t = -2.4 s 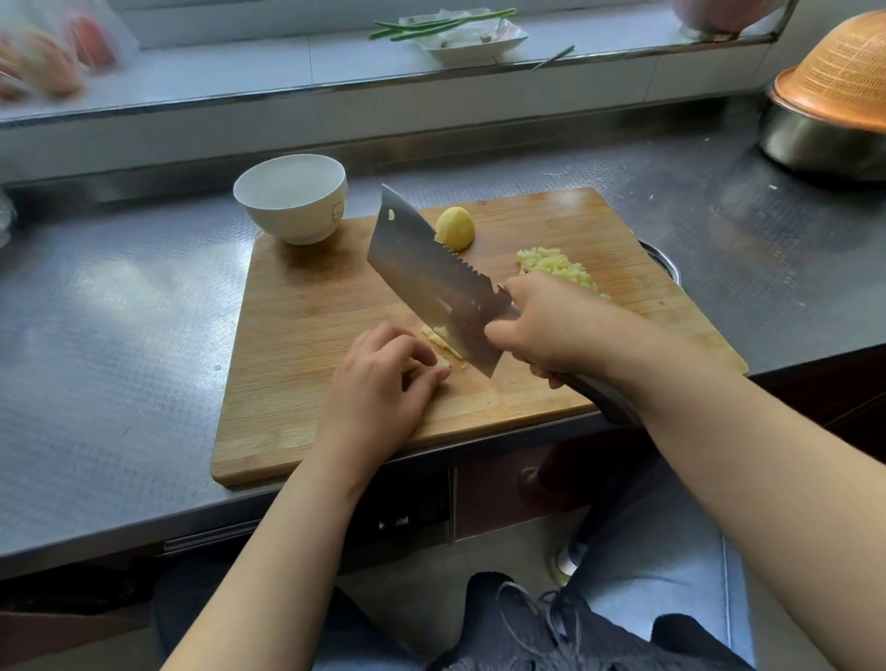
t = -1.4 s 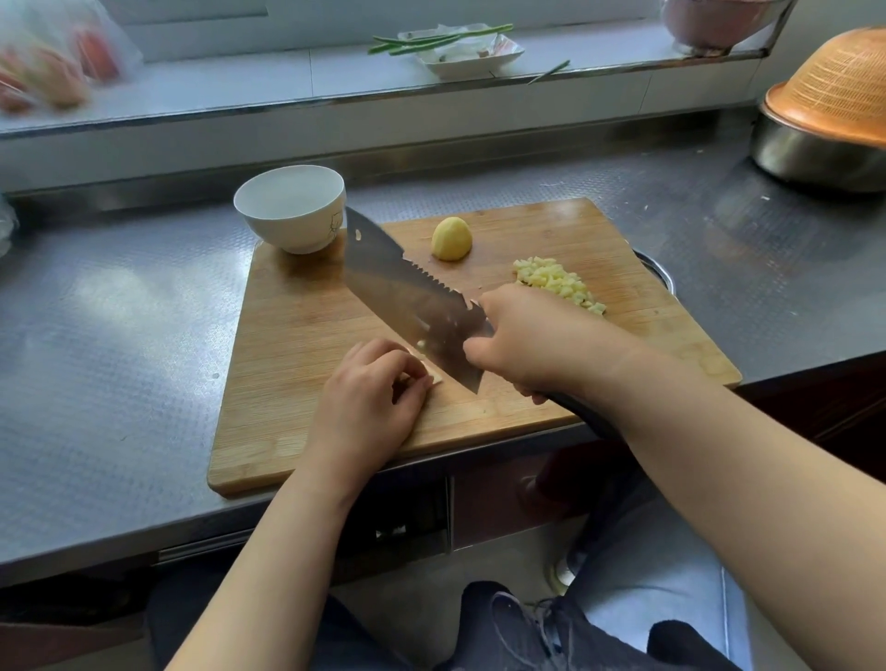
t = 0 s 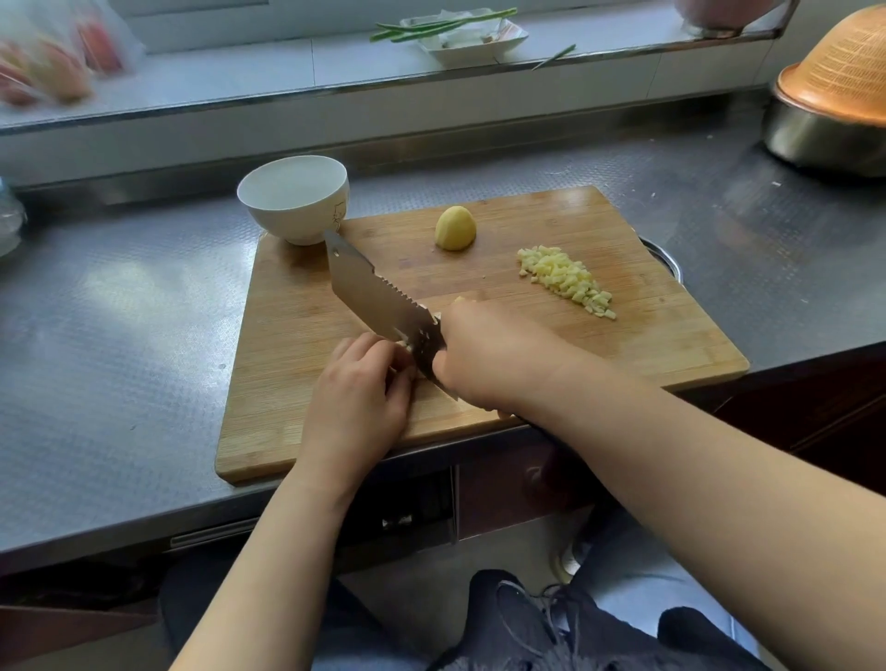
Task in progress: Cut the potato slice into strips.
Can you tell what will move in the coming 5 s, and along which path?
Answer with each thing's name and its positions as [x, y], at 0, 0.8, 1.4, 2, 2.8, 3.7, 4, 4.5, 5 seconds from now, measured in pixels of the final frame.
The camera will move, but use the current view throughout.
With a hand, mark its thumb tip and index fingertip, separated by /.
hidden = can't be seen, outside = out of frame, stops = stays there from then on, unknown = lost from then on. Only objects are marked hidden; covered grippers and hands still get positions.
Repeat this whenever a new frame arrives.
steel cleaver: [388, 304] [465, 262] [462, 253] [420, 327] [569, 257] [614, 206] [600, 207] [575, 280] [603, 284]
bunch of potato strips, diced: [406, 349] [446, 345] [446, 345] [469, 309] hidden hidden hidden hidden hidden
left hand: [402, 371]/[401, 371] [441, 359]/[435, 315] [413, 342]/[413, 335] [369, 320]/[373, 314] [447, 276]/[451, 268] [542, 285]/[549, 281] [508, 238]/[519, 226] [579, 214]/[602, 178] [589, 268]/[615, 251]
right hand: [449, 347]/[456, 358] [499, 314]/[500, 318] [496, 304]/[499, 310] [464, 353]/[462, 355] [612, 290]/[604, 292] [627, 257]/[632, 270] [611, 254]/[627, 288] [583, 326]/[601, 300] [606, 335]/[621, 321]

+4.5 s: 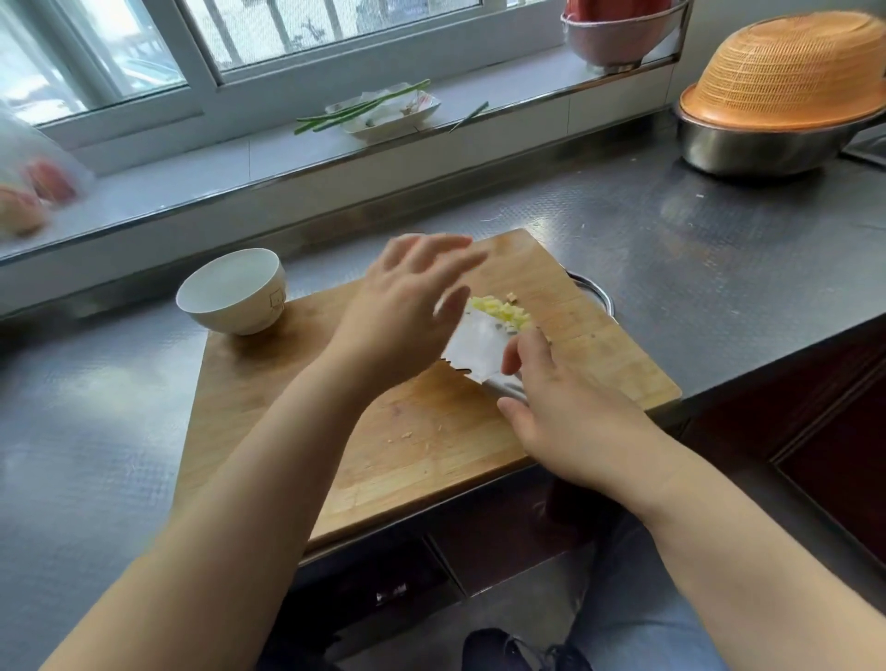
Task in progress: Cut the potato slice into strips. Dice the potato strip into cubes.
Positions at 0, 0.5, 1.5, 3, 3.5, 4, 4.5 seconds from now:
steel cleaver: [478, 346] [513, 342] [542, 300] [442, 323] [391, 352] [373, 374] [369, 383]
peeled potato half: [390, 293] [390, 293] hidden [371, 358] [367, 380] [355, 413] [366, 424]
left hand: [470, 284]/[489, 245] [503, 325]/[529, 302] [423, 264]/[447, 277] [392, 371]/[360, 337] [386, 403]/[360, 358] [377, 418]/[347, 401] [376, 432]/[351, 400]
right hand: [494, 389]/[505, 362] [517, 395]/[524, 382] [571, 364]/[591, 351] [468, 370]/[468, 327] [442, 380]/[440, 388] [426, 402]/[422, 410] [416, 418]/[433, 430]

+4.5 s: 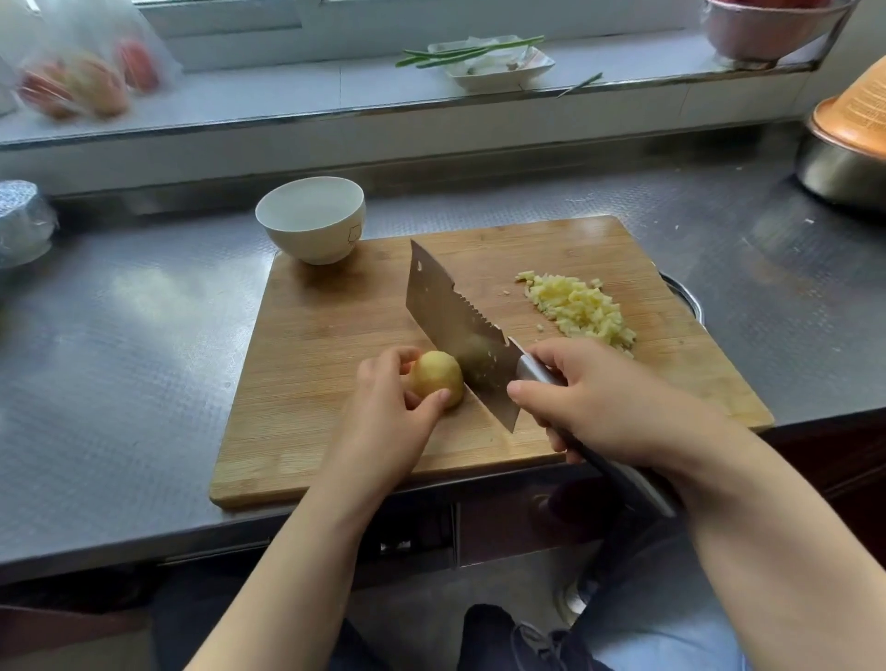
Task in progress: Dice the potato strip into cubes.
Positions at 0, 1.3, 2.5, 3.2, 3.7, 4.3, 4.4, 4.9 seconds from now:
steel cleaver: [467, 336] [431, 305] [426, 301] [414, 316] [426, 292] [416, 305] [413, 311] [433, 309]
left hand: [446, 388]/[424, 351] [432, 354]/[430, 352] [430, 355]/[429, 348] [428, 356]/[425, 354] stops
right hand: [508, 383]/[527, 398] [477, 330]/[486, 340] [475, 333]/[483, 345] [472, 358]/[476, 376] [475, 330]/[485, 340] [464, 340]/[474, 354] [463, 352]/[470, 367] [485, 347]/[494, 359]

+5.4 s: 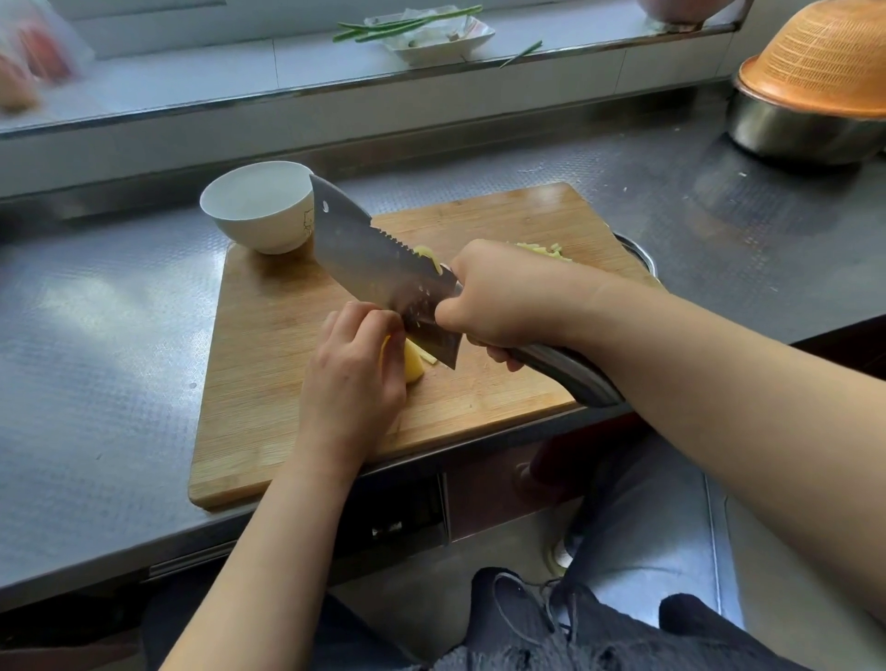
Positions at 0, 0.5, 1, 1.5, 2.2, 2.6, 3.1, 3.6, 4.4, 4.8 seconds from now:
steel cleaver: [389, 273] [384, 283] [402, 298] [387, 277] [382, 301] [395, 284] [378, 273] [376, 283] [384, 275] [374, 278]
left hand: [397, 333]/[394, 326] [398, 336]/[395, 330] [392, 338]/[391, 336] [394, 341]/[393, 329] [390, 340]/[393, 335] [387, 341]/[389, 339] [383, 340]/[387, 332] stops
right hand: [443, 303]/[458, 313] [441, 326]/[447, 339] [458, 327]/[470, 342] [443, 306]/[455, 322] [442, 344]/[446, 360] [450, 317]/[457, 325] [433, 308]/[444, 318] [431, 327]/[436, 342] [444, 311]/[452, 318] [433, 309]/[442, 325]

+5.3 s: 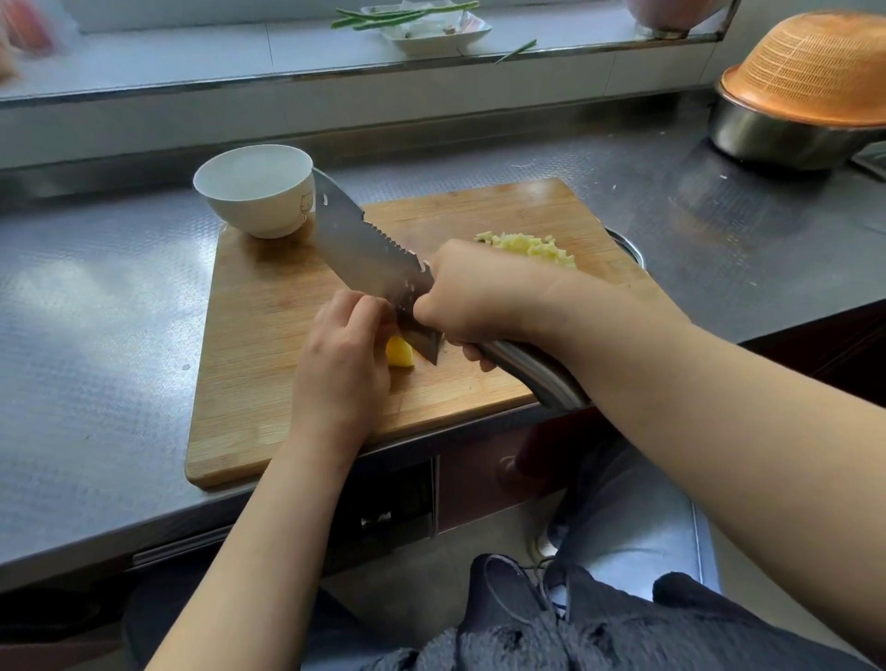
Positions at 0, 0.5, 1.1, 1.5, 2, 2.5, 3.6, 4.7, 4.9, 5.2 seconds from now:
steel cleaver: [377, 263] [394, 274] [375, 258] [368, 262] [365, 279] [373, 280] [364, 261] [360, 260] [357, 262] [358, 267]
peeled potato half: [399, 351] [399, 350] [399, 349] [398, 351] [392, 352] [384, 341] [391, 349] stops
left hand: [376, 330]/[385, 321] [374, 328]/[383, 323] [373, 332]/[380, 323] [373, 338]/[380, 324] [372, 334]/[384, 327] [404, 351]/[386, 316] [366, 330]/[371, 324] [365, 337]/[373, 333] [360, 339]/[370, 333] [356, 342]/[370, 333]
right hand: [432, 306]/[436, 318] [450, 310]/[455, 323] [429, 292]/[441, 307] [425, 302]/[433, 316] [423, 325]/[425, 337] [431, 322]/[437, 338] [417, 290]/[428, 297] [413, 293]/[423, 305] [411, 298]/[421, 311] [412, 302]/[420, 313]

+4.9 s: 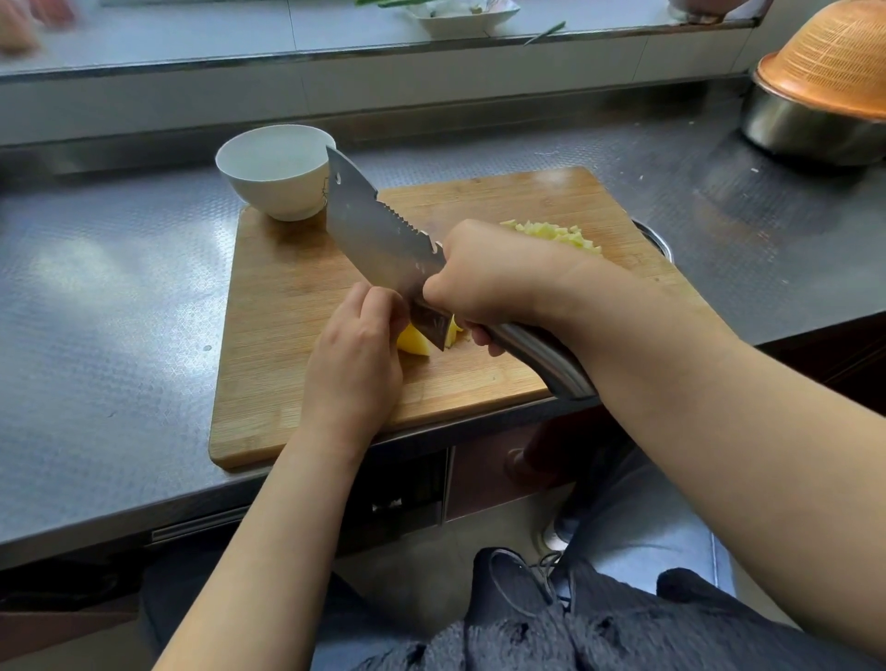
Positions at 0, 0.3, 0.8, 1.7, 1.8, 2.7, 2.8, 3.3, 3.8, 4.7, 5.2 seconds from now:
steel cleaver: [388, 246] [387, 251] [380, 259] [392, 241] [390, 242] [383, 249] [383, 250] [381, 271] [388, 262] [445, 213] [455, 241]
peeled potato half: [413, 339] [414, 340] [403, 324] [410, 336] [409, 337] [409, 339] [410, 339] [404, 336] [403, 327] [429, 324] [451, 318]
left hand: [383, 326]/[395, 320] [380, 328]/[394, 320] [406, 333]/[401, 306] [385, 320]/[389, 315] [383, 323]/[389, 317] [376, 334]/[390, 329] [376, 334]/[390, 329] [375, 336]/[386, 331] [400, 337]/[399, 310] [427, 350]/[394, 301] [359, 238]/[344, 217]
right hand: [440, 285]/[451, 298] [441, 289]/[449, 300] [434, 320]/[440, 329] [446, 280]/[453, 287] [444, 281]/[451, 290] [436, 289]/[443, 297] [435, 291]/[440, 293] [429, 314]/[435, 324] [430, 314]/[430, 327] [488, 252]/[486, 267] [496, 309]/[519, 266]

